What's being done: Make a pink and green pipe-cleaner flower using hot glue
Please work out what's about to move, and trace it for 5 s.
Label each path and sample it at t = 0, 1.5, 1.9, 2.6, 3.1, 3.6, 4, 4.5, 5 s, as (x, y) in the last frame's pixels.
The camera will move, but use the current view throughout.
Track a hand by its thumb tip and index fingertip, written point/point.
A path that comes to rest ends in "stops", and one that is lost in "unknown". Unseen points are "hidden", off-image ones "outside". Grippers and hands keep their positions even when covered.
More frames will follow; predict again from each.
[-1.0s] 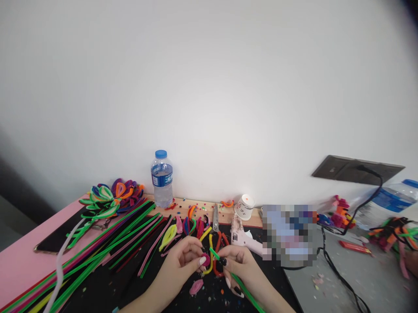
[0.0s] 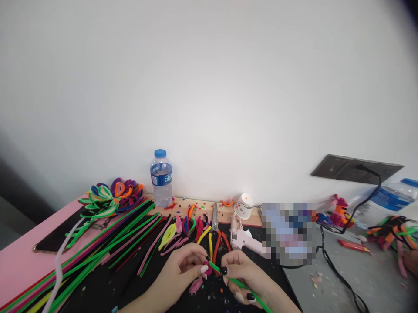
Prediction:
left hand: (207, 267)/(205, 259) (210, 270)/(209, 270) (207, 268)/(210, 272) (211, 267)/(208, 267) (211, 271)/(208, 269) (210, 267)/(207, 271) (209, 263)/(204, 264) stops
right hand: (222, 270)/(227, 280) (222, 275)/(226, 282) (222, 275)/(226, 283) (223, 274)/(226, 279) (224, 275)/(227, 280) (221, 274)/(224, 282) (221, 273)/(222, 273) stops

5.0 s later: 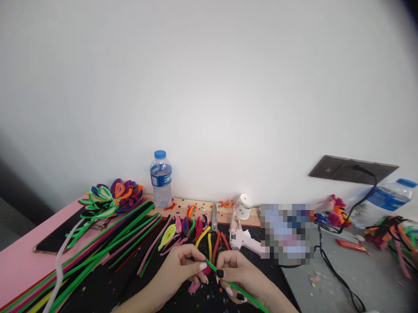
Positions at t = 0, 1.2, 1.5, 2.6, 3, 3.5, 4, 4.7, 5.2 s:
left hand: (209, 262)/(202, 262) (208, 260)/(199, 262) (209, 261)/(201, 265) (209, 265)/(200, 269) (208, 261)/(203, 260) (208, 261)/(206, 258) (208, 256)/(210, 262) (208, 260)/(206, 264) (209, 267)/(208, 273)
right hand: (219, 274)/(221, 273) (214, 280)/(216, 278) (207, 288)/(211, 286) (196, 286)/(204, 289) (202, 278)/(209, 277) (208, 268)/(211, 272) (206, 268)/(212, 271) (210, 265)/(212, 262) (211, 264)/(212, 266)

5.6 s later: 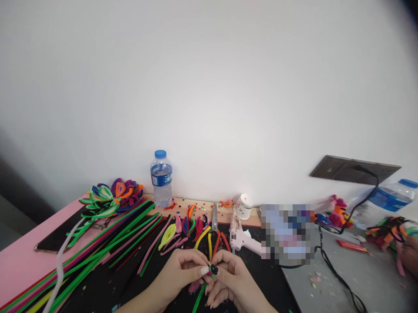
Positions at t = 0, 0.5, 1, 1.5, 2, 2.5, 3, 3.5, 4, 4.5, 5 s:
pink and green pipe-cleaner flower piece: (209, 272) (209, 273) (209, 273) (208, 268) (209, 265) (210, 271) (206, 267) (207, 260) (210, 261) (210, 260) (208, 257)
left hand: (209, 269)/(210, 272) (209, 268)/(209, 271) (209, 268)/(209, 270) (207, 258)/(207, 265) (205, 261)/(210, 264) (208, 273)/(212, 268) (206, 259)/(205, 258) (206, 252)/(202, 254) (209, 257)/(205, 262) (209, 260)/(205, 258) (207, 255)/(204, 254)
right hand: (211, 265)/(213, 266) (211, 265)/(213, 268) (210, 266)/(213, 266) (208, 267)/(212, 269) (207, 268)/(215, 270) (206, 280)/(214, 278) (202, 285)/(209, 282) (211, 279)/(209, 258) (218, 259)/(215, 259) (216, 260)/(216, 259) (217, 265)/(213, 265)

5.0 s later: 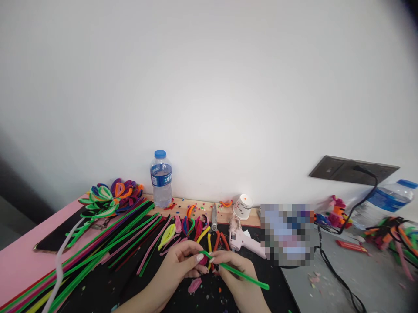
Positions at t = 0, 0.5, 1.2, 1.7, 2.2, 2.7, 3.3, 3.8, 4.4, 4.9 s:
pink and green pipe-cleaner flower piece: (208, 256) (207, 256) (209, 260) (211, 268) (200, 239) (196, 233) (199, 239) stops
pale pink hot glue gun: (242, 239) (242, 239) (242, 239) (242, 239) (240, 238) (241, 234) (232, 250) stops
left hand: (207, 255)/(203, 254) (206, 254)/(203, 255) (207, 256)/(204, 257) (210, 267)/(206, 269) (197, 240)/(195, 239) (191, 240)/(190, 231) (196, 242)/(193, 239) (197, 243)/(194, 242) (197, 243)/(193, 242) (196, 242)/(191, 238)
right hand: (216, 265)/(212, 265) (216, 261)/(213, 258) (216, 256)/(214, 263) (222, 250)/(218, 261) (250, 248)/(243, 231) (241, 240)/(237, 237) (222, 261)/(218, 251) (223, 260)/(218, 245) (223, 259)/(217, 245) (221, 264)/(214, 250)

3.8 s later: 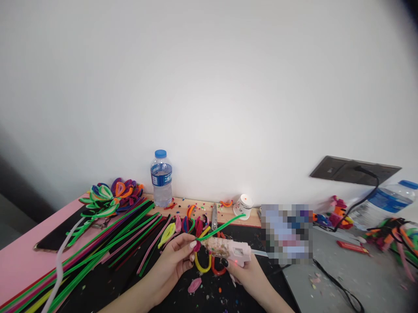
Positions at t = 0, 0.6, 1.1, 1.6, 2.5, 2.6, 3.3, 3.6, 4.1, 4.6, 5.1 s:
pink and green pipe-cleaner flower piece: (200, 240) (200, 240) (199, 237) (199, 238) (199, 237) (199, 237) (198, 236) (197, 235) (200, 241) (205, 252) (204, 250)
pale pink hot glue gun: (232, 250) (232, 249) (230, 250) (231, 249) (230, 250) (230, 250) (234, 248) (233, 239) (236, 237) stops
left hand: (198, 242)/(194, 241) (197, 242)/(193, 241) (196, 241)/(192, 238) (196, 242)/(193, 239) (196, 242)/(192, 239) (196, 241)/(192, 238) (196, 241)/(191, 238) (195, 239)/(191, 236) (197, 243)/(195, 242) (204, 251)/(201, 253) (202, 250)/(200, 252)
right hand: (223, 260)/(218, 245) (223, 259)/(217, 245) (221, 264)/(215, 250) (222, 259)/(215, 249) (220, 263)/(214, 251) (220, 263)/(214, 250) (225, 254)/(224, 253) (238, 245)/(235, 244) (242, 244)/(240, 230) (234, 252)/(230, 236) (226, 256)/(226, 260)

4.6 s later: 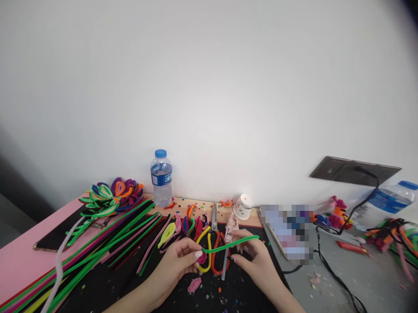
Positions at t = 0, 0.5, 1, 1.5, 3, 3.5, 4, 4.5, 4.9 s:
right hand: (234, 252)/(230, 237) (226, 256)/(225, 260) (218, 268)/(217, 272) (215, 271)/(214, 273) (215, 269)/(212, 270) (215, 272)/(210, 272) (216, 275)/(208, 276) (215, 280)/(206, 276) (214, 282)/(205, 277)

